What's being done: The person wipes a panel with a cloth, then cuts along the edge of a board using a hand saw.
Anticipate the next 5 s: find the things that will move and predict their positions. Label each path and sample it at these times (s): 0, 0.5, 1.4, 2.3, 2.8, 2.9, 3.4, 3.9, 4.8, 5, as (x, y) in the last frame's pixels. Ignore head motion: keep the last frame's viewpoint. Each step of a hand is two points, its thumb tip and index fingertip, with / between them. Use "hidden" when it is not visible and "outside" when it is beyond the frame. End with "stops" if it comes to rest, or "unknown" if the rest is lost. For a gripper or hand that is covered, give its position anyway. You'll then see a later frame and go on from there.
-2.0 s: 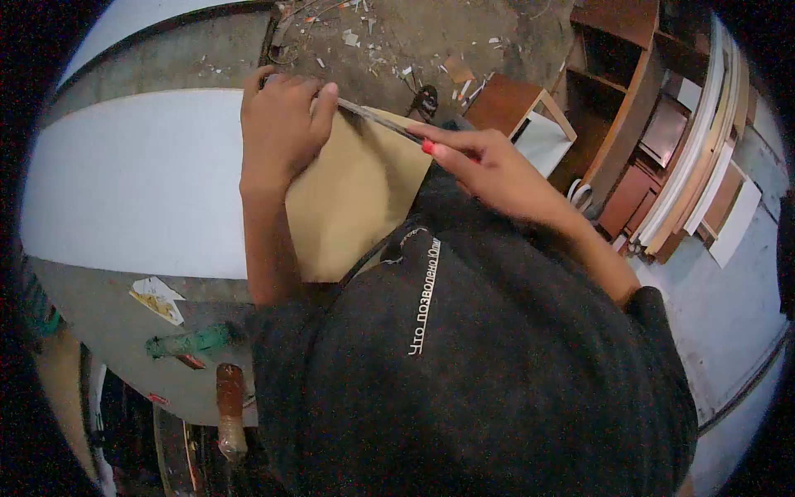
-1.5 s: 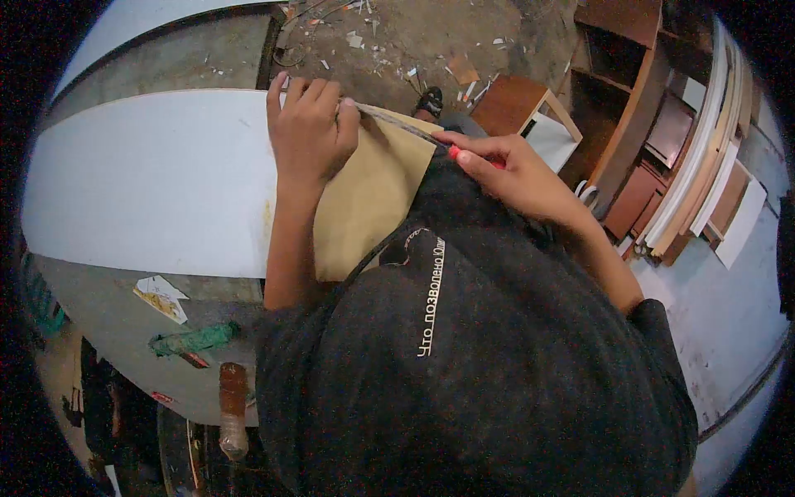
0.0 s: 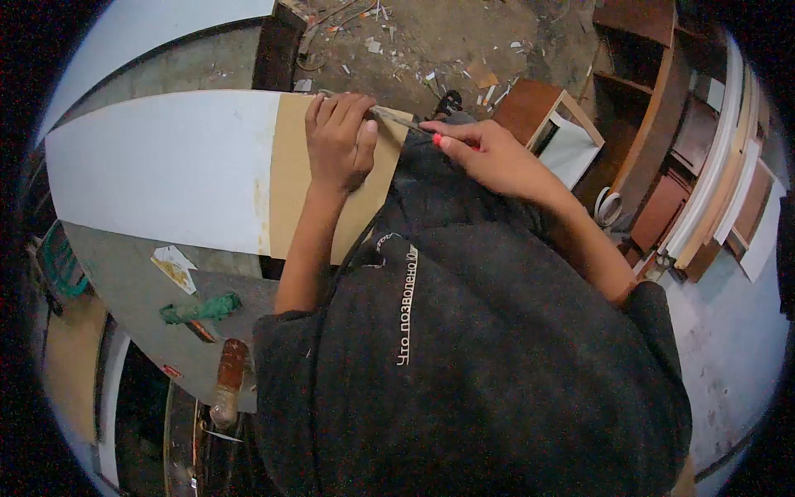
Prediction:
metal file with red handle: (407, 123) (397, 121) (413, 121) (483, 118) (487, 118) (484, 118) hidden hidden hidden (508, 112)
left hand: (374, 118)/(370, 103) (375, 113)/(367, 101) (382, 107)/(376, 102) (335, 118)/(338, 109) (376, 106)/(365, 95) (388, 102)/(380, 92) (430, 95)/(439, 76) (397, 68)/(424, 24) (140, 426)/(120, 430) (155, 455)/(147, 465)
right hand: (437, 139)/(425, 129) (425, 132)/(417, 123) (431, 132)/(430, 120) (488, 130)/(487, 129) (491, 130)/(494, 125) (492, 129)/(495, 126) (522, 147)/(519, 138) (522, 124)/(518, 115) (508, 128)/(500, 119) (509, 118)/(504, 108)

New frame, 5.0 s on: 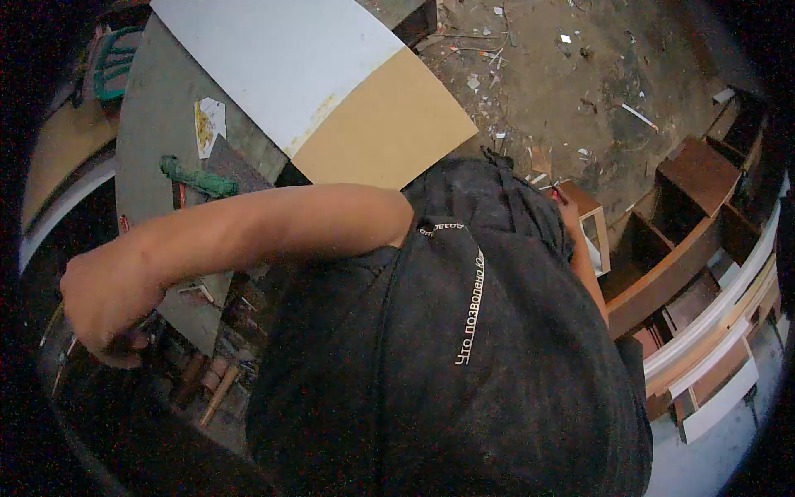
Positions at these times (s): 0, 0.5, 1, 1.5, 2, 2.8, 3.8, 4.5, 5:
metal file with red handle: (549, 190) (543, 192) hidden hidden hidden hidden (448, 92) (490, 159) (536, 131)
left hand: (84, 199)/(70, 195) (432, 29)/(430, 27) (459, 110)/(455, 103) (474, 124)/(472, 117) (522, 129)/(511, 117) (473, 160)/(487, 128) (406, 40)/(398, 16) (420, 56)/(412, 50) (333, 39)/(359, 14)
right hand: (548, 194)/(547, 186) (541, 198)/(546, 189) (533, 218)/(533, 210) (522, 197)/(522, 194) (530, 190)/(531, 188) (533, 199)/(533, 193) (471, 115)/(456, 100) (508, 169)/(498, 154) (543, 154)/(540, 138)

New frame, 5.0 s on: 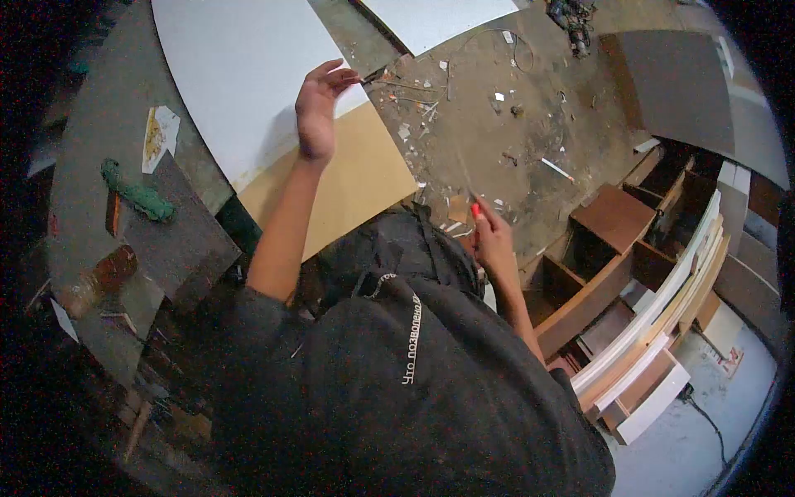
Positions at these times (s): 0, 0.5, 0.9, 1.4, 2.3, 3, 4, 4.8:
metal file with red handle: (471, 193) (467, 173) (565, 201) (537, 197) (539, 160) (534, 162) (542, 162) (550, 163)
left hand: (319, 84)/(344, 63) (374, 104)/(451, 75) (396, 114)/(465, 89) (392, 102)/(478, 98) (472, 142)/(508, 136) (459, 125)/(490, 133) (470, 147)/(504, 171) (482, 135)/(511, 154)
right hand: (476, 214)/(473, 199) (491, 224)/(498, 197) (554, 223)/(560, 210) (527, 219)/(536, 201) (502, 190)/(512, 184) (501, 196)/(507, 193) (503, 194)/(520, 190) (505, 194)/(523, 185)

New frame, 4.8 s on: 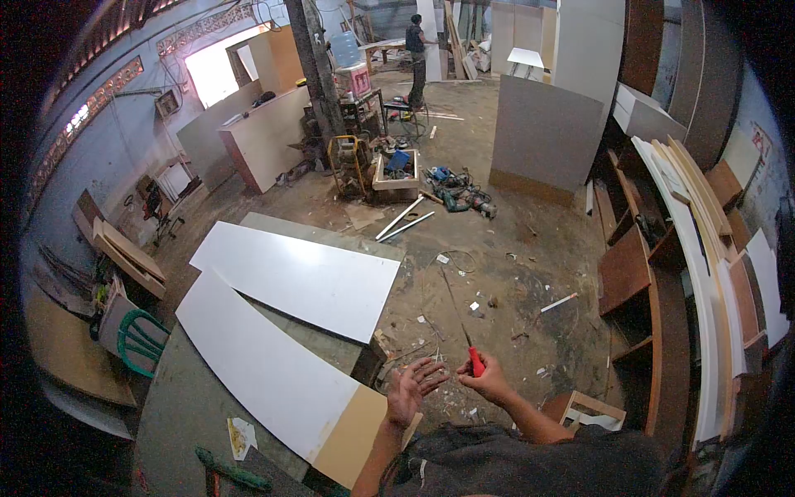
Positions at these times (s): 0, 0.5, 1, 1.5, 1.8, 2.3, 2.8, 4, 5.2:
metal file with red handle: (468, 338) (460, 343) (461, 349) (482, 324) (481, 325) (479, 329) (479, 331) (455, 342) (459, 361)
right hand: (458, 378)/(467, 364) (450, 383)/(462, 371) (459, 384)/(466, 369) (476, 358)/(488, 347) (476, 359)/(486, 346) (474, 363)/(483, 348) (474, 364)/(480, 347) (448, 375)/(457, 365) (466, 398)/(462, 379)

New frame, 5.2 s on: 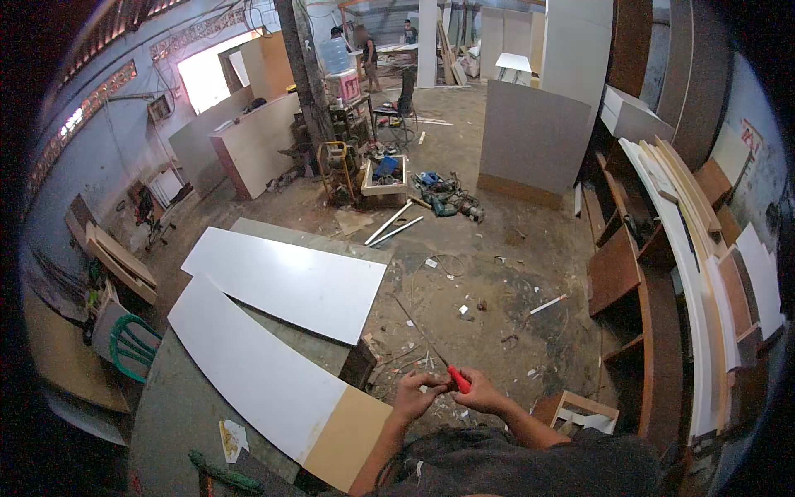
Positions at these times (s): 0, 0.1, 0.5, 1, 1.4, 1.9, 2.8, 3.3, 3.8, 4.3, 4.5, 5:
metal file with red handle: (443, 360) (444, 361) (450, 361) (455, 355) (466, 355) (533, 354) (555, 356) (570, 356) (558, 369) (541, 369) (529, 371) (486, 381)
left hand: (444, 388)/(441, 382) (443, 391)/(441, 387) (425, 380)/(424, 380) (442, 386)/(437, 370) (449, 388)/(449, 371) (490, 378)/(514, 377) (518, 387)/(539, 369) (515, 385)/(539, 374) (529, 396)/(546, 389) (510, 412)/(519, 396) (510, 422)/(504, 401) (450, 427)/(449, 411)
right hand: (452, 397)/(448, 378) (453, 398)/(449, 381) (455, 397)/(455, 381) (446, 387)/(456, 378) (461, 385)/(467, 374) (521, 384)/(526, 375) (544, 394)/(551, 378) (553, 391)/(559, 377) (545, 410)/(551, 390) (527, 403)/(534, 388) (513, 404)/(522, 391) (480, 401)/(483, 400)

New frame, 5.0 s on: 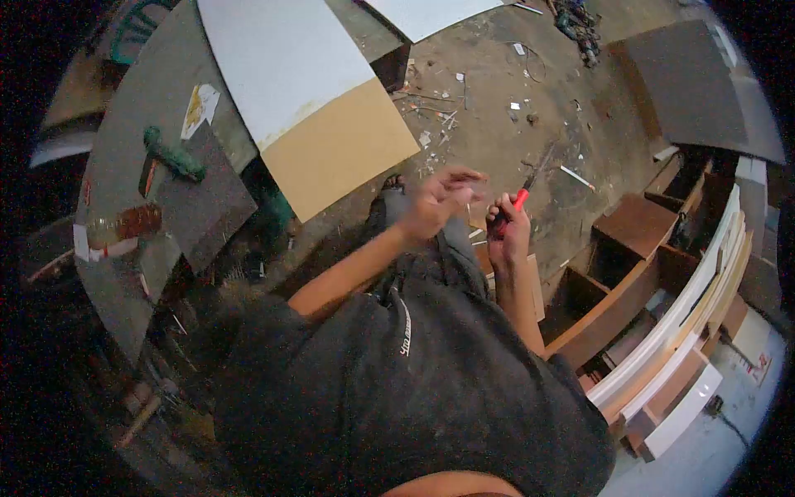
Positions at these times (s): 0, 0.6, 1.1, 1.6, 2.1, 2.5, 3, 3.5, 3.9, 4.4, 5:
metal file with red handle: (529, 183) (515, 188) (493, 178) (493, 172) (486, 198) (486, 188) (479, 166) (454, 163) (428, 162) (465, 182) (425, 148)
left hand: (468, 196)/(477, 177) (418, 159)/(424, 148) (424, 153)/(433, 144) (410, 118)/(419, 98) (410, 130)/(429, 117) (423, 144)/(442, 137) (391, 99)/(394, 90) (406, 157)/(407, 136) (324, 192)/(303, 181) (311, 212)/(305, 218) (405, 165)/(417, 119)
right hand: (508, 195)/(509, 197) (492, 203)/(491, 203) (472, 195)/(472, 197) (475, 191)/(475, 196) (470, 204)/(468, 211) (471, 196)/(470, 203) (466, 184)/(465, 189) (462, 178)/(455, 166) (445, 172)/(430, 174) (479, 195)/(473, 180) (450, 144)/(446, 144)

